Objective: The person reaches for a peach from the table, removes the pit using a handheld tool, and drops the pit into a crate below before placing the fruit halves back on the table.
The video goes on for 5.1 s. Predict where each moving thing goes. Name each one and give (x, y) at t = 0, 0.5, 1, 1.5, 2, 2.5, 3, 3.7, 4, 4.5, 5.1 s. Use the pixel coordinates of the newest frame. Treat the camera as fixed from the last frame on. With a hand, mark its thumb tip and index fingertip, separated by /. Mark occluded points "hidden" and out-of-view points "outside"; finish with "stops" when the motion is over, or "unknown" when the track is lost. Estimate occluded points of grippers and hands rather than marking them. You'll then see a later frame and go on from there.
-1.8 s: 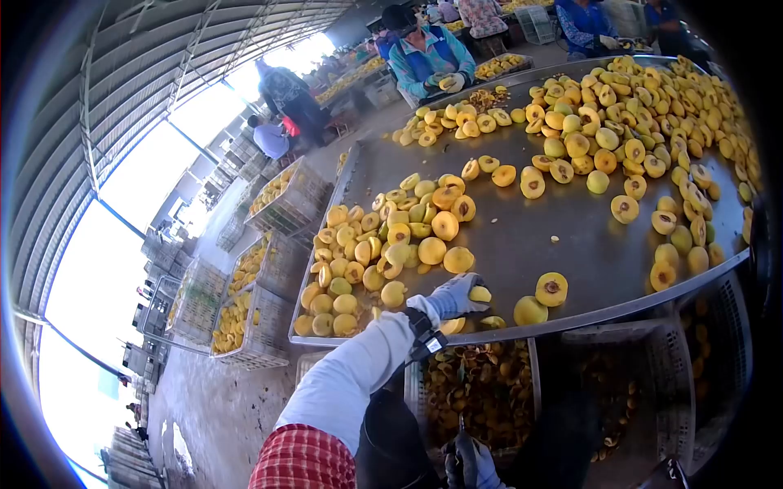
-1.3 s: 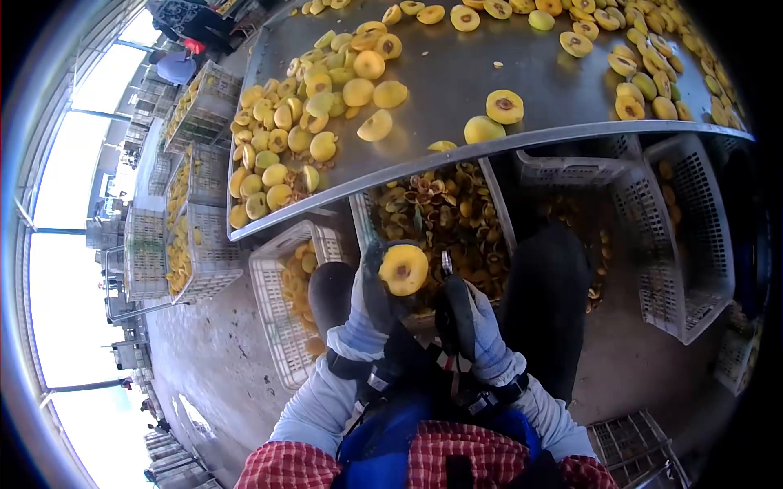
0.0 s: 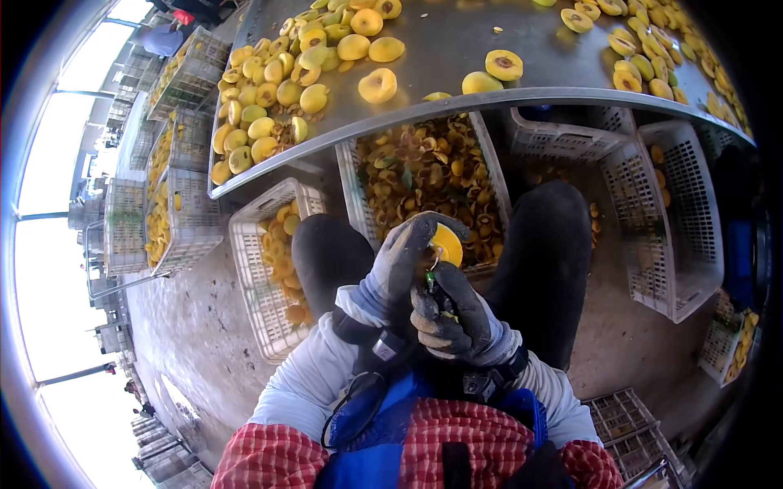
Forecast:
green-collared pitting tool: (431, 276) (428, 255) (442, 207) (484, 179) (452, 220) (468, 255) (436, 256) (437, 268) (418, 276) (405, 273) (434, 226)
yellow peach half: (442, 247) (267, 238) hidden hidden hidden hidden hidden hidden hidden hidden hidden
yellow peach half: (378, 86) (378, 86) (394, 84) (449, 168) (418, 214) (430, 226) (404, 234) (433, 236) (406, 241) (345, 246) hidden
left hand: (432, 218)/(456, 233) (266, 235)/(244, 229) (402, 92)/(397, 73) (429, 178)/(427, 151) (430, 220)/(417, 197) (441, 231)/(429, 202) (399, 231)/(406, 214) (429, 227)/(444, 215) (411, 231)/(419, 217) (320, 236)/(345, 233) (512, 57)/(491, 37)
right hand: (444, 270)/(427, 311) (442, 254)/(422, 293) (450, 215)/(433, 240) (466, 191)/(453, 193) (439, 237)/(451, 199) (442, 261)/(458, 233) (429, 271)/(438, 264) (452, 259)/(431, 300) (434, 266)/(422, 305) (417, 265)/(401, 310) (442, 225)/(420, 255)

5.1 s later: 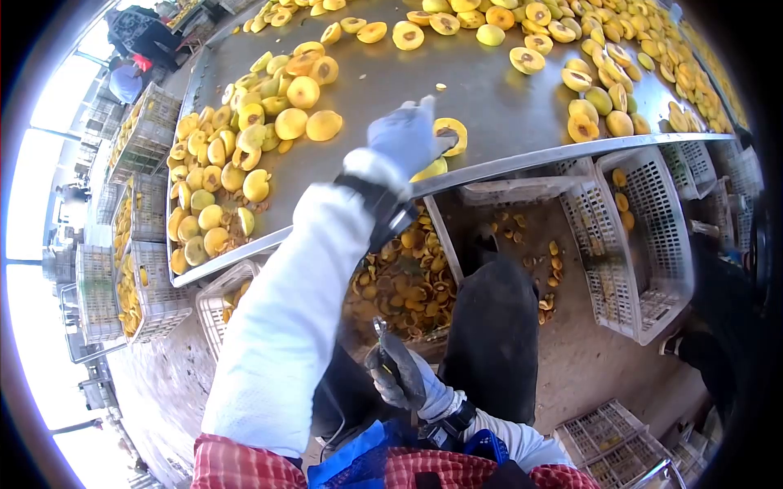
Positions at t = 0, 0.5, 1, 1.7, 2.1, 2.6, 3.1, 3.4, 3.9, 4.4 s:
green-collared pitting tool: (382, 335) (414, 320) (377, 365) (365, 347) (397, 318) (408, 318) (389, 353) (387, 354) (382, 392) (375, 360)
yellow peach half: (450, 136) (391, 298) (372, 341) hidden hidden hidden hidden hidden hidden hidden
yellow peach half: (429, 170) (429, 170) (429, 170) (429, 170) (406, 162) (393, 306) (375, 337) (370, 342) (389, 363) (227, 337)
left hand: (453, 136)/(430, 112) (403, 286)/(409, 271) (365, 339)/(376, 324) (327, 247)/(314, 222) (417, 177)/(395, 140) (375, 312)/(394, 262) (368, 334)/(376, 311) (358, 341)/(368, 317) (370, 343)/(404, 350) (234, 340)/(212, 329)
right hand: (389, 334)/(372, 363) (408, 334)/(402, 341) (374, 381)/(367, 389) (375, 351)/(365, 386) (402, 323)/(386, 351) (407, 335)/(398, 337) (385, 372)/(380, 366) (385, 373)/(378, 366) (395, 381)/(391, 419) (385, 355)/(375, 386)

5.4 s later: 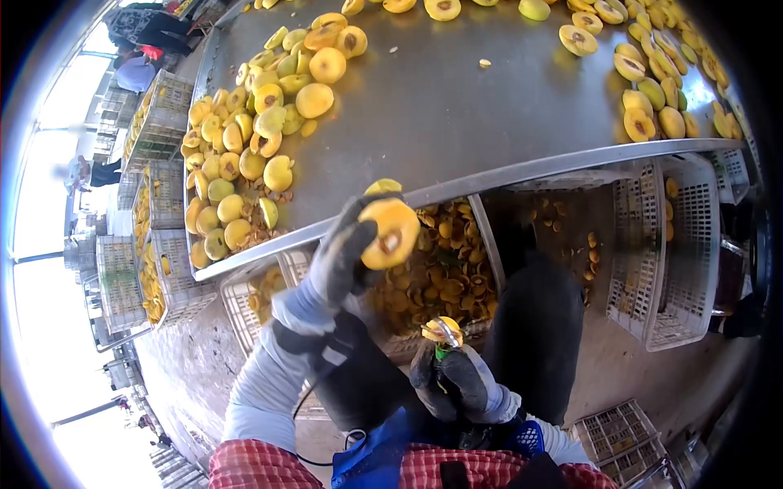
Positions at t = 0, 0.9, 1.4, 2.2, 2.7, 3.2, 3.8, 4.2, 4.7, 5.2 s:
green-collared pitting tool: (443, 346) (420, 371) (416, 382) (400, 356) (407, 348) (402, 368) (411, 368) (415, 405) (390, 369) (404, 315)
yellow peach half: (388, 233) (400, 357) (414, 364) hidden hidden hidden hidden hidden hidden hidden
yellow peach half: (279, 172) (279, 172) (279, 172) (279, 172) (329, 253) (381, 358) (388, 359) (418, 367) (245, 330) hidden
left hand: (371, 221)/(388, 201) (382, 356)/(391, 331) (406, 363)/(415, 342) (258, 215)/(243, 198) (310, 241)/(331, 220) (357, 338)/(382, 332) (387, 370)/(379, 338) (400, 363)/(418, 352) (252, 330)/(237, 315) (226, 117)/(219, 112)
right hand: (446, 359)/(420, 376) (416, 391)/(425, 375) (424, 396)/(406, 418) (409, 358)/(397, 386) (408, 351)/(385, 374) (395, 381)/(404, 364) (410, 381)/(401, 375) (426, 393)/(414, 432) (401, 366)/(388, 398) (401, 335)/(392, 321)

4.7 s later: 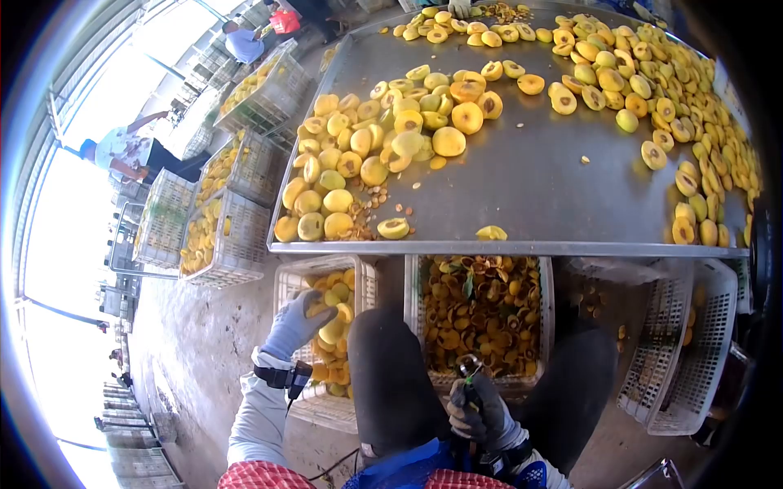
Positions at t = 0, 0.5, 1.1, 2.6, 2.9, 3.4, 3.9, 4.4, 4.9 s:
green-collared pitting tool: (469, 374) (469, 344) (478, 324) (518, 338) (546, 343) (512, 371) (490, 403) stops
large orange peach half: (466, 89) (466, 89) (466, 89) (518, 180) (502, 351) (469, 356) (465, 367) (466, 380) (477, 374)
left hand: (332, 311)/(319, 293) (352, 121)/(344, 114) (388, 71)/(388, 62) (521, 189)/(529, 153) (507, 343)/(518, 309) (472, 366)/(464, 336) (465, 372)/(459, 350) (468, 394)/(452, 365) (478, 383)/(476, 359)
right hand: (478, 374)/(458, 400) (463, 360)/(456, 347) (486, 316)/(478, 313) (512, 347)/(499, 352) (535, 360)/(529, 346) (491, 396)/(501, 371) (479, 409)/(495, 401) (477, 415)/(481, 403) (491, 402)/(469, 426)

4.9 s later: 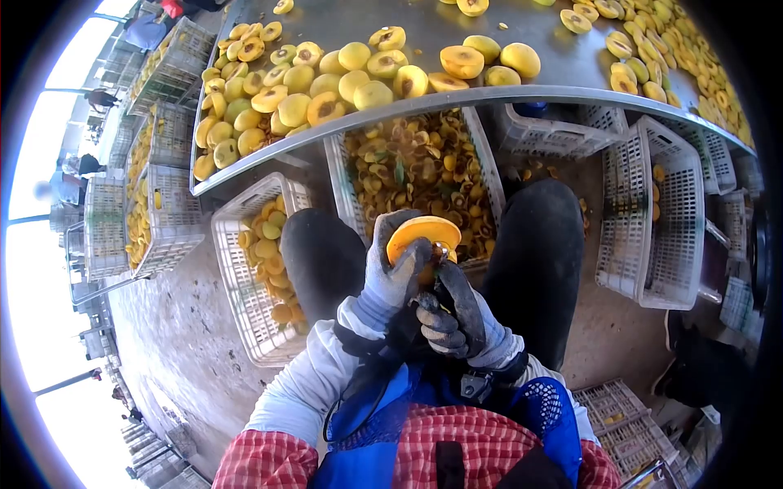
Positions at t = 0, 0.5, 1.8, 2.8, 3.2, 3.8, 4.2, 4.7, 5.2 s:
green-collared pitting tool: (438, 262) (426, 269) (420, 281) (431, 221) (450, 212) (458, 204) (446, 239) (449, 265) (438, 282)
large orange peach half: (423, 241) (412, 245) (340, 255) hidden hidden hidden hidden hidden hidden
yellow peach half: (373, 97) (373, 97) (373, 97) (365, 90) (372, 73) (418, 215) (424, 221) (432, 239) (444, 255)
left hand: (423, 242)/(413, 217) (417, 246)/(415, 214) (307, 248)/(328, 236) (373, 99)/(365, 61) (389, 88)/(372, 54) (421, 192)/(412, 175) (413, 208)/(413, 202) (424, 233)/(420, 224) (434, 227)/(452, 223)
right hand: (447, 265)/(429, 300) (434, 265)/(421, 310) (437, 268)/(422, 315) (436, 231)/(418, 239) (453, 220)/(434, 233) (442, 231)/(434, 213) (439, 259)/(451, 247) (442, 278)/(437, 263) (451, 273)/(437, 312)

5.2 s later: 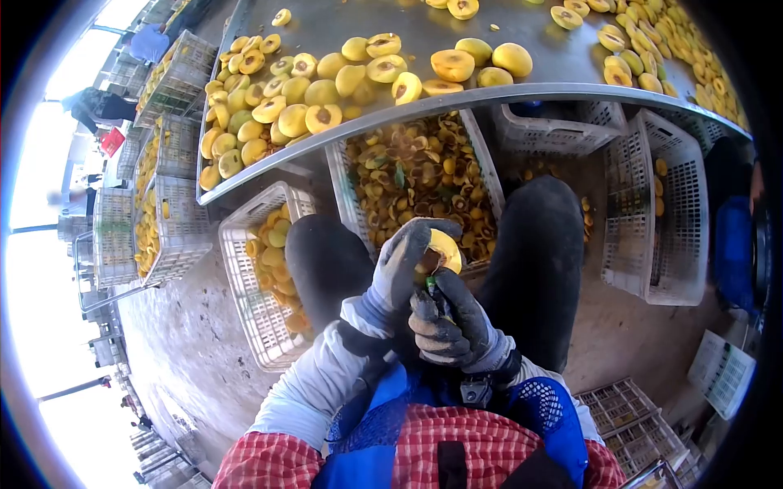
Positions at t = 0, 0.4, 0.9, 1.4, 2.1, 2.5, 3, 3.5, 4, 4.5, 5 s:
green-collared pitting tool: (431, 281) (421, 273) (429, 222) (485, 195) (426, 282) (436, 266) (449, 266) (450, 272) (440, 289) (413, 250) (506, 211)
yellow peach half: (437, 254) (258, 238) hidden hidden hidden hidden hidden hidden hidden hidden hidden
yellow peach half: (323, 119) (323, 119) (340, 107) (444, 204) (431, 236) (415, 250) (432, 249) (431, 258) (414, 260) hidden hidden
left hand: (424, 227)/(445, 223) (265, 229)/(252, 220) (348, 115)/(337, 95) (460, 224)/(458, 174) (408, 239)/(433, 223) (392, 242)/(411, 214) (438, 242)/(435, 223) (432, 253)/(429, 227) (384, 239)/(424, 236) (402, 129)/(384, 106) (478, 71)/(468, 39)
right hand: (444, 272)/(430, 310) (434, 266)/(420, 301) (440, 227)/(419, 259) (469, 210)/(468, 187) (426, 295)/(430, 266) (432, 288)/(438, 282) (449, 296)/(445, 270) (447, 300)/(441, 275) (456, 281)/(428, 322) (429, 254)/(413, 295) (508, 215)/(482, 236)

